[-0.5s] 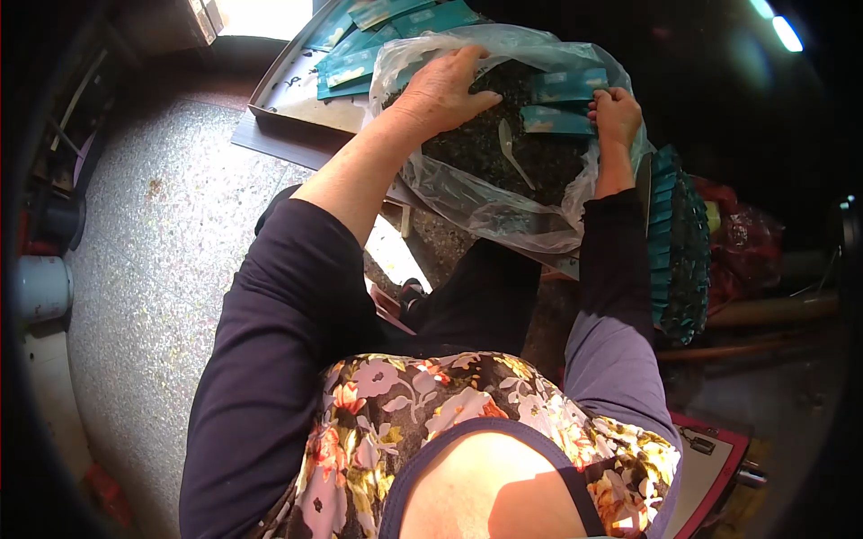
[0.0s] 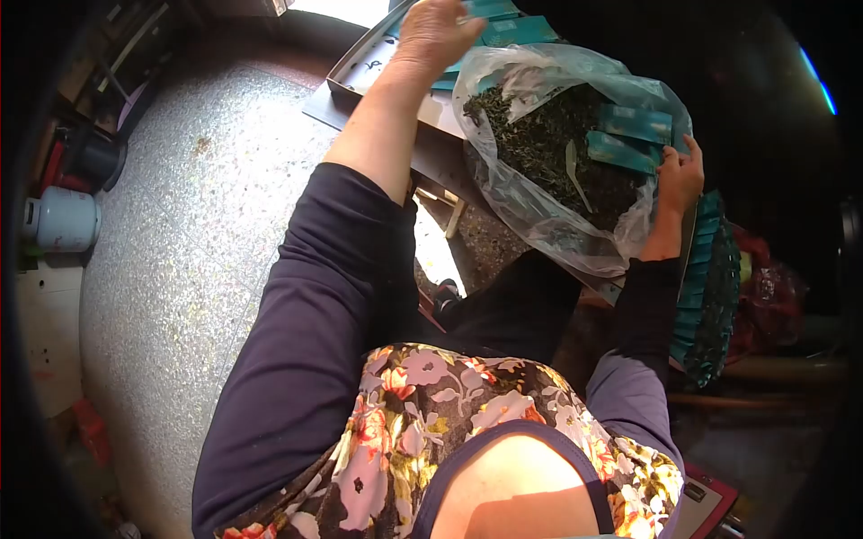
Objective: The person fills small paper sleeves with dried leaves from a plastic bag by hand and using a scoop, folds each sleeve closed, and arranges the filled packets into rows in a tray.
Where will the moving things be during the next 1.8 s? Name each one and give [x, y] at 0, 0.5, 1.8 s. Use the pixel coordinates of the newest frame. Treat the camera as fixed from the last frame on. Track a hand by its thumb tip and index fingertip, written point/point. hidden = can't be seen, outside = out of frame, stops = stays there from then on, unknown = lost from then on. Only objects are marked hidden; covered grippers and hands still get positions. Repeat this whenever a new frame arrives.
bunch of teal paper sleeves: hidden [463, 42] [589, 78]
left hand: [489, 29]/[472, 0] [448, 62]/[454, 50] [574, 105]/[567, 56]
right hand: [669, 148]/[679, 135] [641, 146]/[644, 126] [486, 367]/[461, 341]

